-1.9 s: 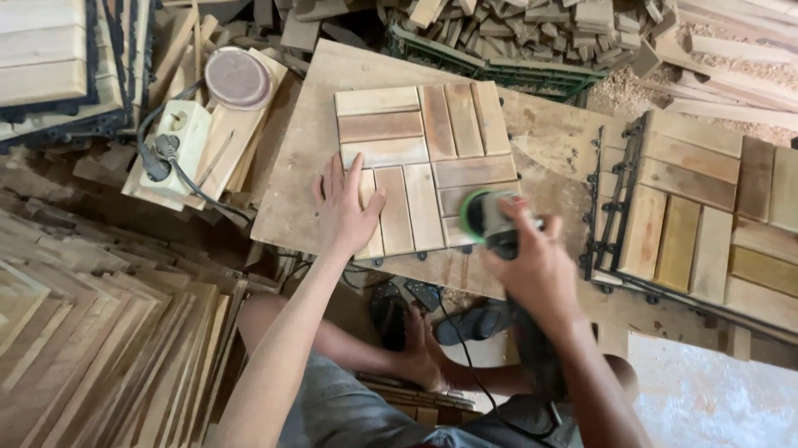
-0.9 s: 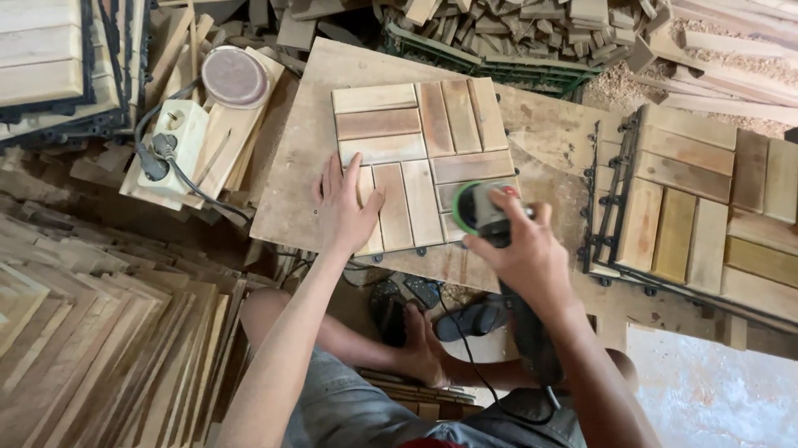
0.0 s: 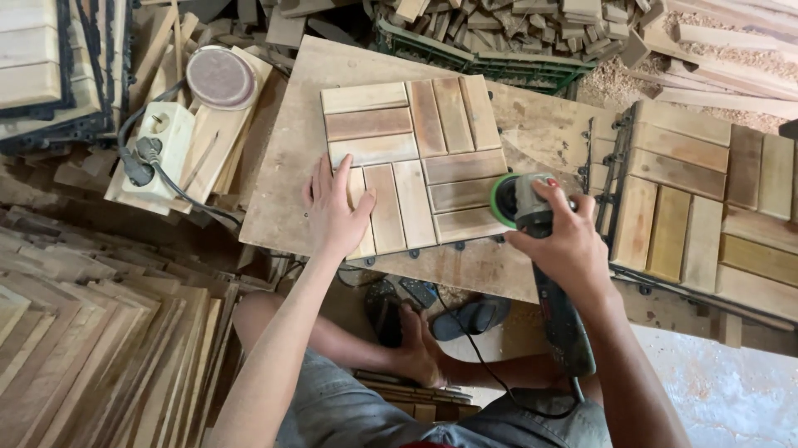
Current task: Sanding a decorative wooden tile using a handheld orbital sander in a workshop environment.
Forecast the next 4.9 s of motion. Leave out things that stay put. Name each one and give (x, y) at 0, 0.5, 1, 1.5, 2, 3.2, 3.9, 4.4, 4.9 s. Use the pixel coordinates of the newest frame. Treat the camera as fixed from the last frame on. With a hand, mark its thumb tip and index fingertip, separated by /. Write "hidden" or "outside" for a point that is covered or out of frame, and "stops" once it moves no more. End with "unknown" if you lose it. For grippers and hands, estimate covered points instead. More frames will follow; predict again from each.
corded sander with green pad: (546, 264) (494, 266) (520, 266) (542, 259) (486, 279) (520, 298) (495, 292) (544, 287) (481, 285)
right hand: (510, 240)/(538, 188) (445, 243)/(471, 193) (475, 242)/(500, 192) (502, 227)/(534, 182) (439, 264)/(454, 210) (476, 278)/(496, 224) (446, 275)/(473, 221) (507, 259)/(534, 209) (434, 270)/(454, 214)

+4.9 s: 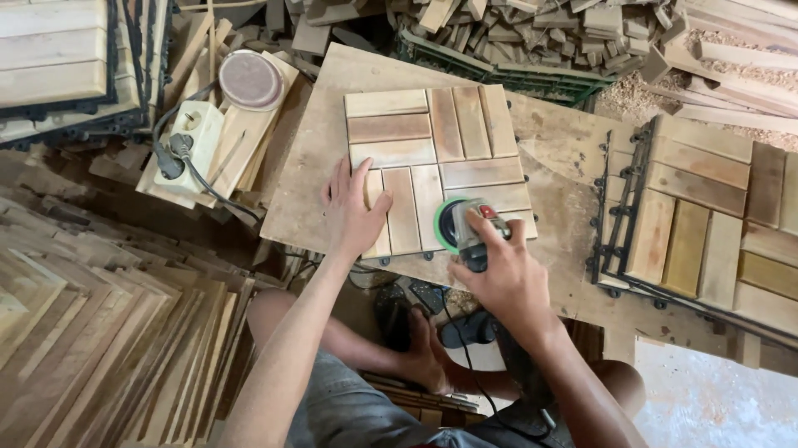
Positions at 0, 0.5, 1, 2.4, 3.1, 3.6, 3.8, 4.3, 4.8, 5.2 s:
corded sander with green pad: (494, 289) (551, 279) (512, 277) (512, 253) (537, 257) (554, 249) (545, 253) (546, 249) (486, 253) (542, 257)
right hand: (448, 272)/(469, 217) (515, 252)/(547, 203) (470, 254)/(495, 201) (473, 224)/(503, 179) (496, 227)/(524, 179) (515, 213)/(548, 170) (508, 220)/(537, 174) (512, 213)/(541, 168) (446, 229)/(463, 179) (508, 225)/(534, 180)

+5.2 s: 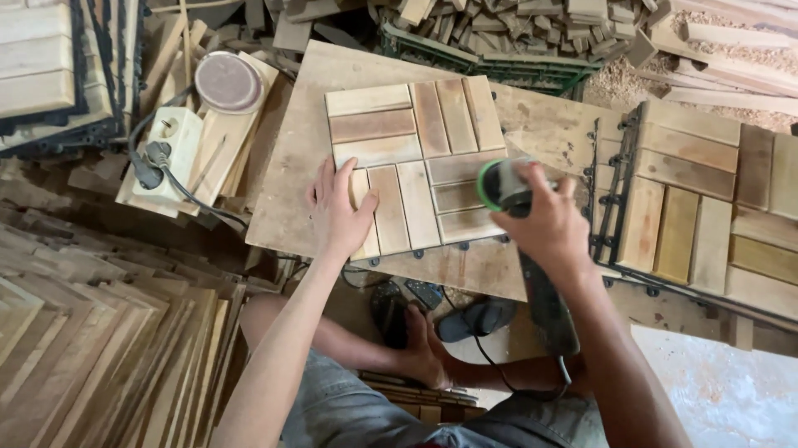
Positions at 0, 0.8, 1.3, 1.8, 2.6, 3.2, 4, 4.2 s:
corded sander with green pad: (532, 251) (495, 250) (526, 247) (480, 254) (480, 250) (525, 246) (477, 231) (503, 231)
right hand: (497, 220)/(522, 174) (458, 225)/(475, 175) (490, 216)/(519, 172) (440, 222)/(455, 173) (441, 219)/(458, 169) (489, 212)/(513, 166) (440, 199)/(456, 153) (466, 202)/(485, 155)

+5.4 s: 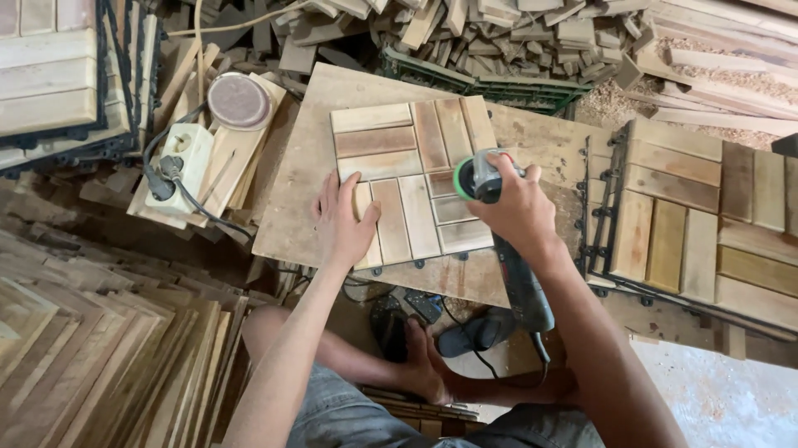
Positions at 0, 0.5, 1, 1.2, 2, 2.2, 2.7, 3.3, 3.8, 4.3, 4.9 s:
corded sander with green pad: (507, 239) (507, 233) (495, 234) (507, 232) (491, 231) (499, 230) (520, 227) (473, 232) (519, 231) (473, 236) (510, 236)
right hand: (469, 209)/(489, 163) (473, 203)/(494, 158) (460, 204)/(477, 157) (470, 200)/(491, 155) (456, 203)/(473, 155) (463, 201)/(482, 155) (488, 196)/(510, 151) (438, 205)/(452, 158) (488, 199)/(508, 154) (437, 209)/(449, 162) (478, 205)/(498, 160)

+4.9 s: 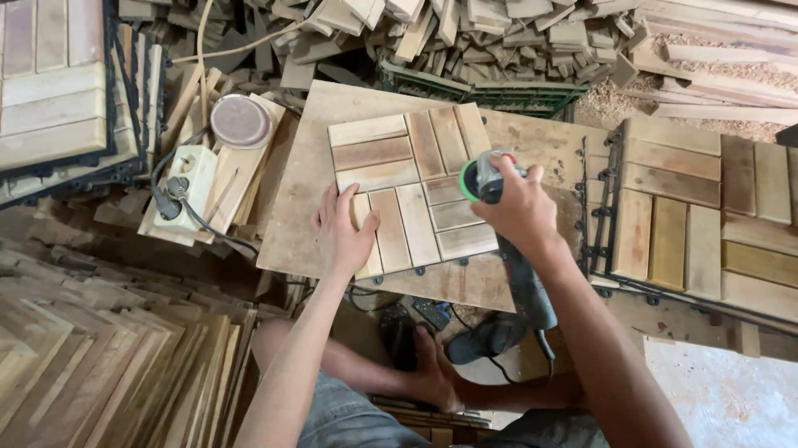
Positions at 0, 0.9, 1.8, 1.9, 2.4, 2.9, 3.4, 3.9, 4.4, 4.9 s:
corded sander with green pad: (509, 239) (507, 237) (515, 240) (514, 241) (517, 240) (528, 241) (539, 245) stops
right hand: (475, 209)/(493, 164) (472, 209)/(489, 161) (480, 208)/(500, 163) (481, 207)/(500, 162) (483, 207)/(503, 163) (494, 209)/(516, 164) (504, 213)/(528, 167) stops

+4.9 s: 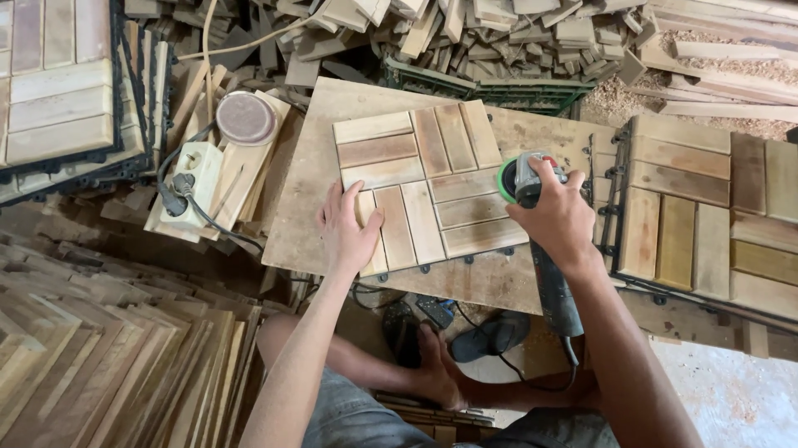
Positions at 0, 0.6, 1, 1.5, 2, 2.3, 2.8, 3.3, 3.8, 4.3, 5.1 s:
corded sander with green pad: (544, 244) (549, 246) (577, 276) (556, 264) (498, 268) (548, 259) (478, 293) (543, 271) (488, 269) (534, 263) (487, 266)
slatted wooden deck tile: (426, 182) (426, 182) (426, 180) (427, 183) (426, 183) (426, 182) (428, 217) (432, 209) (430, 211) (432, 203) (431, 201)
left hand: (381, 212)/(363, 183) (381, 214)/(362, 185) (379, 209)/(360, 183) (378, 209)/(363, 186) (379, 211)/(361, 184) (377, 212)/(349, 179) (378, 244)/(352, 205) (374, 229)/(347, 184) (379, 235)/(349, 193) (381, 201)/(345, 171) (377, 201)/(346, 171)
right hand: (509, 210)/(533, 162) (517, 212)/(541, 166) (549, 243)/(569, 197) (521, 237)/(534, 186) (463, 244)/(469, 192) (512, 226)/(531, 178) (439, 275)/(434, 216) (512, 240)/(527, 193) (460, 249)/(459, 201) (503, 228)/(524, 185) (457, 244)/(464, 195)

